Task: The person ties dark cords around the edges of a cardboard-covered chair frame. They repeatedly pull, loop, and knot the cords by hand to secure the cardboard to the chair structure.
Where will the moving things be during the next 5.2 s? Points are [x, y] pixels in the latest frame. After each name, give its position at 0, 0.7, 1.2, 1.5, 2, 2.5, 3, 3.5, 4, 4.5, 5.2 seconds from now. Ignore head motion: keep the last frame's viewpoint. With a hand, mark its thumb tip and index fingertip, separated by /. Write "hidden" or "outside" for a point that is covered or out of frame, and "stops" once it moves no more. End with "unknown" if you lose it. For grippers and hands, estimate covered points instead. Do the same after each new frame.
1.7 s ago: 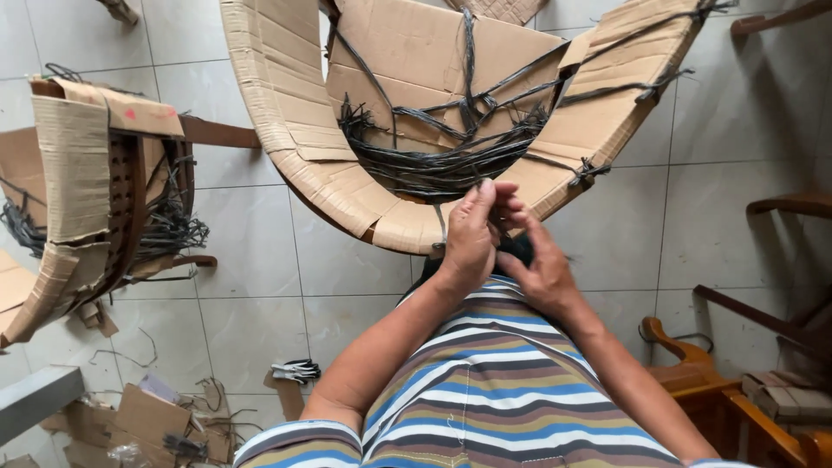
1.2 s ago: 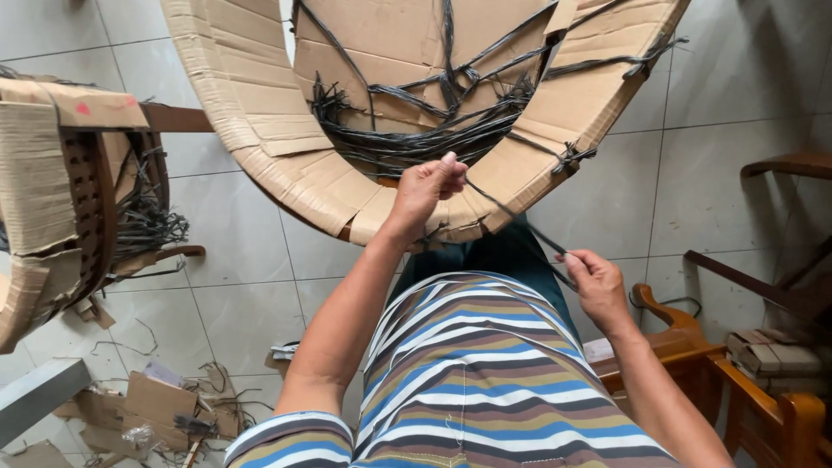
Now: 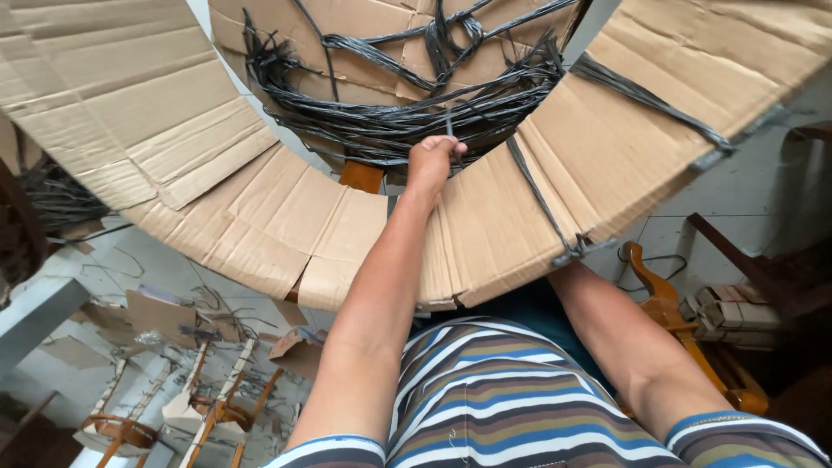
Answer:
dark plastic cord: [451, 133] [506, 191] [515, 251] [509, 280] [509, 278] [507, 292] [505, 283] [498, 271] [498, 285] [501, 280] [503, 274]
left hand: [455, 140]/[459, 139] [487, 235]/[490, 225] [496, 265]/[501, 256] [498, 280]/[503, 272] [508, 268]/[510, 263] [507, 283]/[489, 280] [514, 269]/[498, 272] [508, 250]/[489, 260] [498, 302]/[496, 278] [498, 288]/[483, 284] [499, 280]/[487, 276]
right hand: [507, 230]/[513, 228] [541, 281]/[537, 274] [508, 294]/[511, 290] [510, 310]/[513, 311] [507, 301]/[506, 295] [520, 301]/[523, 294] [498, 289]/[518, 273] [492, 276]/[501, 273] [504, 287]/[498, 281] [509, 291]/[508, 282] [509, 283]/[509, 278]

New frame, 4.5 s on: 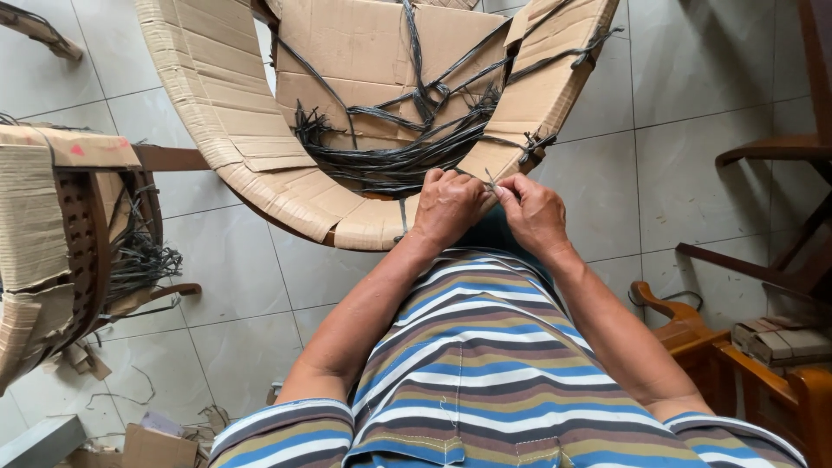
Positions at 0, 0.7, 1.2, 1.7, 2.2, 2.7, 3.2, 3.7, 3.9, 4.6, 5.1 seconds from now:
dark plastic cord: [490, 186] [492, 189] [492, 184] [497, 187] [496, 189] [500, 191] [495, 188] [492, 189] [496, 190] [492, 189] [508, 193]
left hand: [490, 196]/[479, 196] [491, 198]/[482, 199] [491, 201]/[485, 198] [496, 201]/[491, 198] [493, 198]/[486, 198] [497, 185]/[492, 192] [488, 205]/[483, 199] [501, 205]/[490, 184] [495, 196]/[488, 191] [478, 181]/[474, 192] [512, 192]/[507, 188]
right hand: [498, 188]/[496, 188] [498, 189]/[497, 187] [503, 184]/[499, 182] [507, 185]/[511, 187] [506, 182]/[504, 196] [505, 180]/[506, 192] [506, 180]/[504, 190] [505, 180]/[502, 189] [503, 180]/[502, 189] [519, 188]/[519, 195] [530, 194]/[528, 205]

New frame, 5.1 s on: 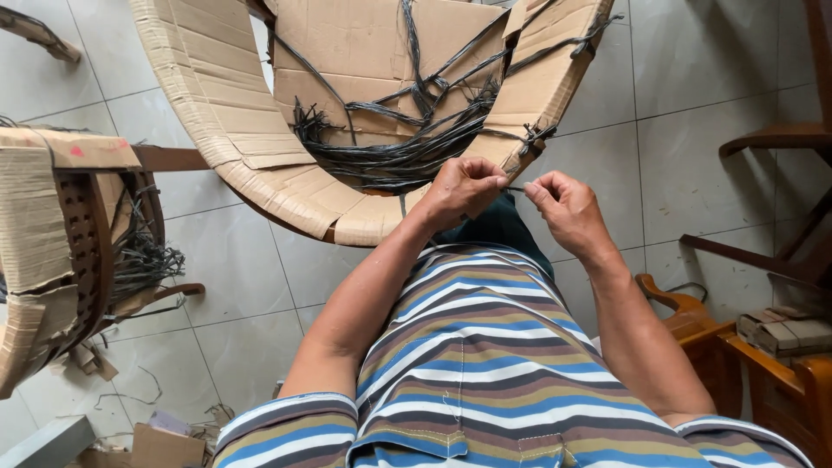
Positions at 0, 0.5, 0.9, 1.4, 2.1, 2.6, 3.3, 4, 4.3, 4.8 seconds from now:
dark plastic cord: [507, 186] [501, 172] [497, 173] [493, 167] [499, 171] [499, 177] stops
left hand: [512, 184]/[507, 181] [508, 179]/[507, 175] [506, 174]/[504, 174] [499, 171]/[495, 152] [496, 181]/[497, 137] [498, 174]/[500, 142] [497, 176]/[491, 182] [496, 175]/[490, 183] [492, 179]/[482, 186] [476, 188]/[475, 167]
right hand: [530, 187]/[527, 197] [509, 171]/[497, 159] [515, 174]/[501, 171] [497, 179]/[501, 169] [506, 172]/[503, 169] [503, 178]/[501, 176] [506, 176]/[500, 176] [501, 178]/[499, 179] [513, 178]/[510, 182] [539, 177]/[535, 173]

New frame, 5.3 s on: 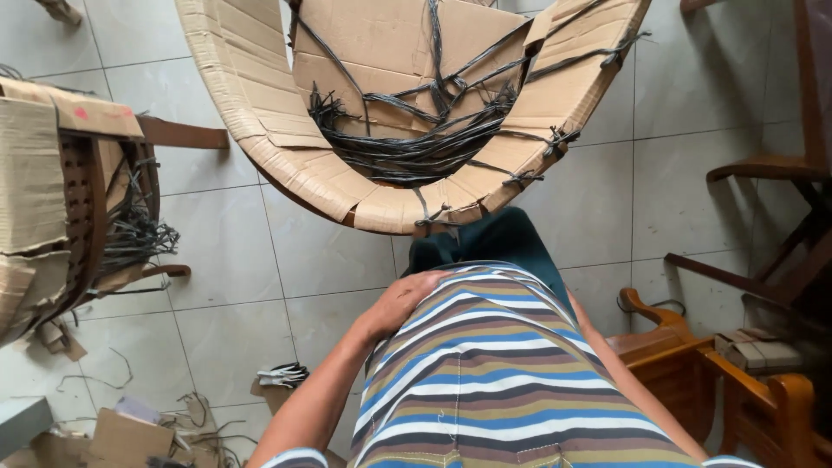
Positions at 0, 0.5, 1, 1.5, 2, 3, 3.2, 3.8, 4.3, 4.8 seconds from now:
dark plastic cord: hidden hidden hidden hidden hidden [420, 148] [409, 135] [389, 77] [319, 63] [247, 33]
left hand: [436, 279]/[454, 277] [396, 337]/[403, 322] [393, 385]/[375, 355] [263, 298]/[263, 294] [234, 123]/[214, 107] [236, 83]/[200, 64] [240, 88]/[207, 69] [252, 93]/[216, 76] [207, 57]/[211, 27] [158, 21]/[162, 51]
right hand: [559, 276]/[556, 276] [542, 280]/[537, 280] [546, 302]/[541, 302] [462, 285]/[469, 288] [353, 290]/[349, 296] [400, 155]/[404, 152] [392, 134]/[400, 137] [391, 109]/[393, 115] [354, 54]/[347, 44] [403, 19]/[372, 2]

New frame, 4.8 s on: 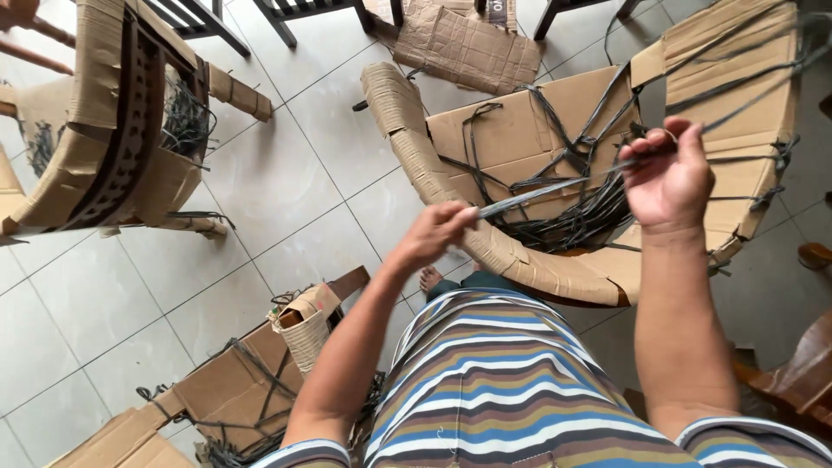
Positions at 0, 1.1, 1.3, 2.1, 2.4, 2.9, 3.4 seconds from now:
dark plastic cord: [553, 189] [537, 198] [547, 187] [498, 192] [475, 177] [459, 177] [452, 175]
left hand: [474, 211]/[475, 231] [486, 149]/[500, 158] [458, 149]/[474, 151] [498, 175]/[492, 180] [398, 156]/[405, 169] [415, 206]/[420, 212] [405, 193]/[406, 194]
right hand: [701, 122]/[669, 122] [564, 222]/[571, 249] [617, 210]/[608, 235] [496, 208]/[485, 194] [518, 172]/[506, 181] [456, 170]/[454, 174] [450, 165]/[447, 169]

